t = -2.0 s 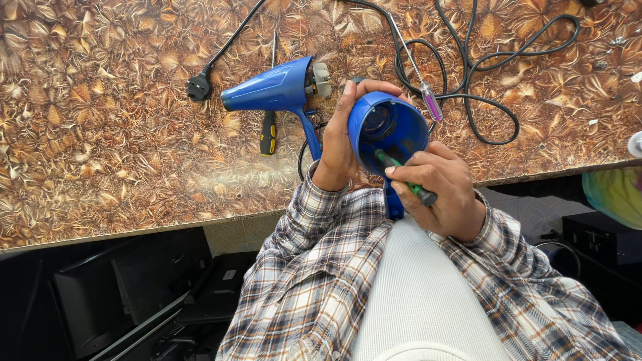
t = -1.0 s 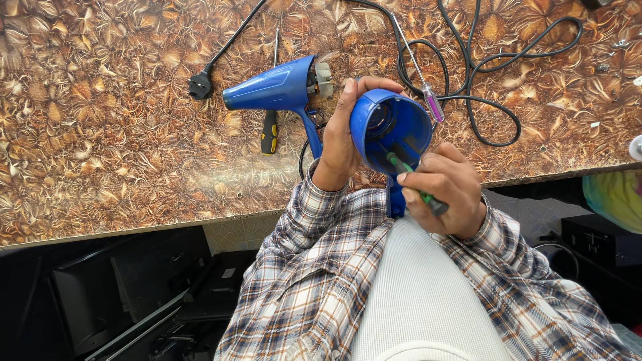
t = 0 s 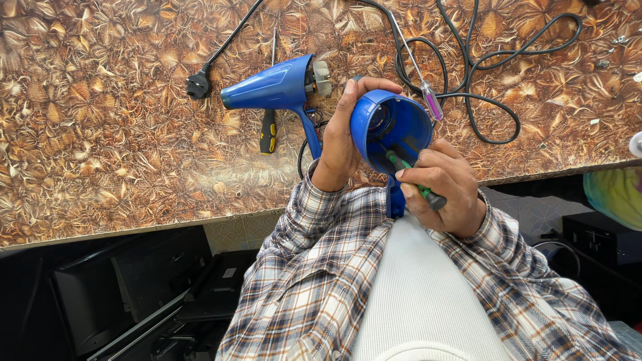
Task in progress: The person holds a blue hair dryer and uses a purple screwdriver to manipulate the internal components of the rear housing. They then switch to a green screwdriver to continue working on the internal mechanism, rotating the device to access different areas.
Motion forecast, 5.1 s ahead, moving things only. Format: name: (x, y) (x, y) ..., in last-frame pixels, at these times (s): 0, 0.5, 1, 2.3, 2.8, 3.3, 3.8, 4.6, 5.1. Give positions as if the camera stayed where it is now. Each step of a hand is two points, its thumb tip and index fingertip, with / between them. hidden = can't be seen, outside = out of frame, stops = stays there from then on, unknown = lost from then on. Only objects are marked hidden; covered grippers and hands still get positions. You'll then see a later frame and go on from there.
right hand: (404, 188)/(395, 174) (400, 188)/(394, 177) (401, 186)/(394, 175) (403, 184)/(394, 174) (393, 189)/(388, 179) (403, 190)/(393, 178) (396, 195)/(390, 185) (407, 174)/(398, 166) (412, 173)/(403, 167)

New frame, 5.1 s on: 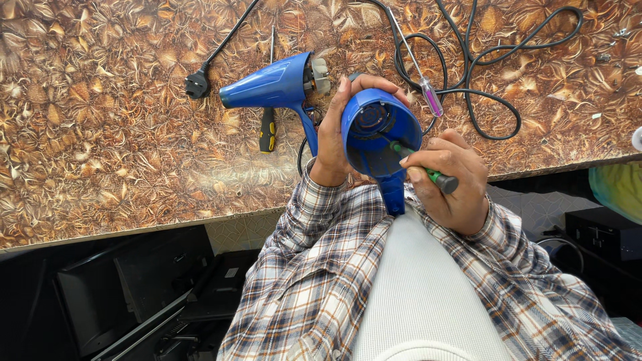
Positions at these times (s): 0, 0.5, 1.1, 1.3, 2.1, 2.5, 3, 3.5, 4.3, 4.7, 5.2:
blue hair dryer rear housing: (382, 138) (383, 139) (383, 139) (383, 139) (384, 139) (387, 141) (378, 134) (386, 132) (369, 135) (364, 138) (381, 133)
green-handled screwdriver: (418, 162) (421, 165) (421, 163) (424, 162) (428, 154) (430, 152) (413, 153) (399, 147) (404, 168) (393, 173) (407, 143)
left hand: (344, 82)/(393, 85) (345, 81)/(394, 87) (345, 81)/(394, 87) (345, 80)/(394, 87) (345, 81)/(395, 86) (350, 84)/(399, 90) (350, 78)/(393, 83) (352, 78)/(393, 79) (346, 75)/(390, 83) (346, 78)/(389, 92) (354, 74)/(396, 84)
right hand: (412, 169)/(402, 164) (414, 171)/(406, 164) (417, 170)/(405, 162) (420, 171)/(408, 163) (430, 158)/(414, 155) (433, 147)/(417, 149) (419, 169)/(401, 152) (396, 163)/(388, 140) (403, 184)/(395, 164) (395, 193)/(386, 172) (403, 156)/(400, 140)

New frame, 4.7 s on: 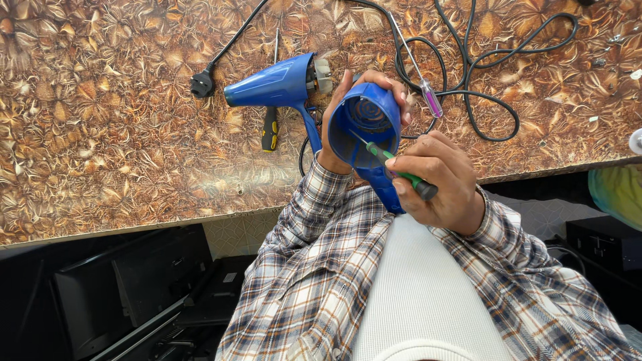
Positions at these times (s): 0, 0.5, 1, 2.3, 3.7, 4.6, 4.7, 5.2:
blue hair dryer rear housing: (365, 132) (383, 127) (385, 126) (356, 102) (411, 36) (367, 22) (357, 38) (366, 27)
green-handled screwdriver: (393, 163) (406, 134) (412, 122) (464, 113) (436, 120) stops
left hand: (348, 73)/(390, 87) (357, 70)/(397, 79) (359, 71)/(398, 80) (310, 72)/(328, 70) (355, 1)/(352, 1) (321, 20)/(314, 10) (317, 18)/(313, 8) (315, 21)/(312, 10)
right hand: (395, 181)/(387, 161) (404, 146)/(400, 131) (414, 136)/(411, 119) (454, 115)/(452, 112) (419, 90)/(412, 89) (390, 68)/(377, 68) (382, 74)/(371, 75) (380, 73)/(373, 70)

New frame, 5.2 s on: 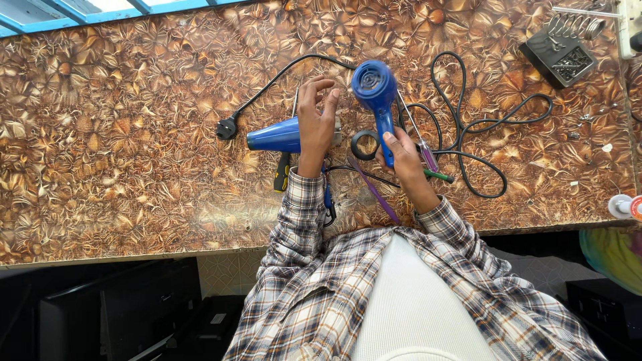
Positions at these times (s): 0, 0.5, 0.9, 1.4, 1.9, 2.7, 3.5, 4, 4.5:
blue hair dryer rear housing: (376, 94) (371, 92) (369, 98) (372, 98) (383, 89) (333, 136) (351, 145) (345, 141) (370, 136)
purple toothbrush: (375, 193) (375, 193) (375, 193) (375, 193) (375, 193) (375, 193) (388, 173) (396, 160) (383, 151)
left hand: (335, 89)/(333, 80) (335, 92)/(332, 83) (335, 93)/(331, 84) (337, 94)/(332, 85) (338, 96)/(331, 80) (305, 115)/(344, 100) (310, 119)/(364, 106) (304, 118)/(347, 101) (340, 98)/(370, 103)
right hand: (386, 132)/(380, 128) (385, 137)/(392, 113) (385, 136)/(389, 117) (390, 140)/(392, 119) (402, 147)/(415, 115) (427, 154)/(423, 145) (377, 201)/(381, 196) (407, 181)/(407, 178) (407, 166)/(393, 151)

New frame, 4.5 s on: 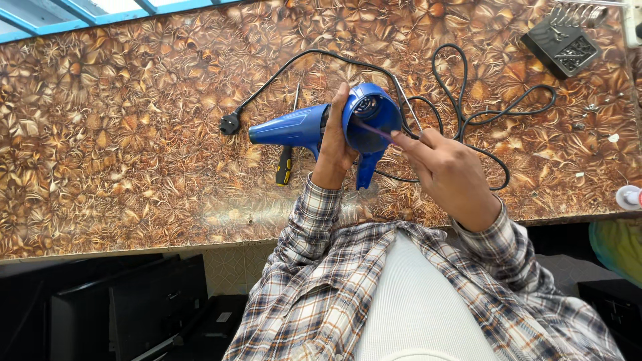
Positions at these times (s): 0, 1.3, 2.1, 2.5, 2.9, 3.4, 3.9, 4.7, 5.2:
blue hair dryer rear housing: (371, 124) (371, 120) (363, 119) (364, 116) (368, 115) (377, 111) (381, 104) (390, 119) (387, 119)
purple toothbrush: (382, 133) (370, 138) (366, 136) (371, 132) (382, 136) (398, 143) (415, 136) (419, 161) (407, 149)
left hand: (341, 87)/(372, 91) (337, 84)/(370, 92) (332, 85)/(356, 91) (336, 84)/(355, 91) (369, 84)/(359, 73) (385, 91)/(370, 72) (400, 104)/(375, 69) (395, 105)/(386, 68) (383, 96)/(384, 67)
right hand: (407, 150)/(393, 136) (389, 162)/(379, 143) (396, 148)/(387, 141) (405, 145)/(391, 134) (394, 144)/(385, 130) (414, 144)/(400, 133) (437, 123)/(425, 114) (435, 149)/(423, 136) (423, 150)/(413, 135)

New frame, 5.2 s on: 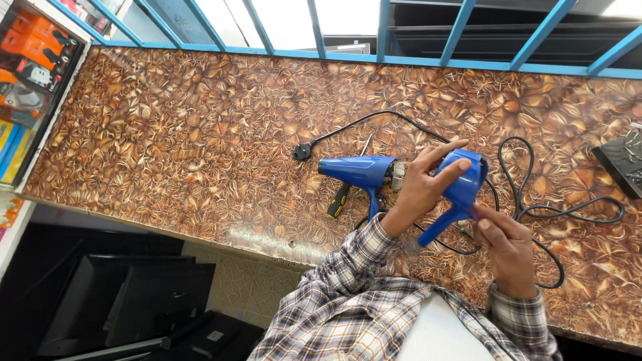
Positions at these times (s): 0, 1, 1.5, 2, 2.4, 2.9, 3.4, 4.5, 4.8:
blue hair dryer rear housing: (460, 185) (450, 181) (457, 184) (451, 181) (455, 184) (449, 182) (443, 181) (449, 157) (432, 169)
purple toothbrush: (475, 215) (463, 207) (480, 202) (458, 205) (466, 199) (462, 194) (454, 209) (476, 197) (463, 195)
left hand: (464, 164)/(466, 141) (463, 159)/(457, 136) (464, 163)/(458, 141) (452, 150)/(456, 137) (450, 151)/(460, 142) (446, 148)/(452, 140) (450, 154)/(450, 135) (407, 143)/(414, 144) (403, 145)/(425, 131)
right hand: (483, 223)/(475, 207) (471, 213)/(461, 199) (486, 210)/(479, 193) (467, 218)/(459, 198) (476, 212)/(469, 196) (469, 208)/(465, 190) (464, 216)/(453, 203) (462, 204)/(456, 197) (462, 213)/(447, 208)

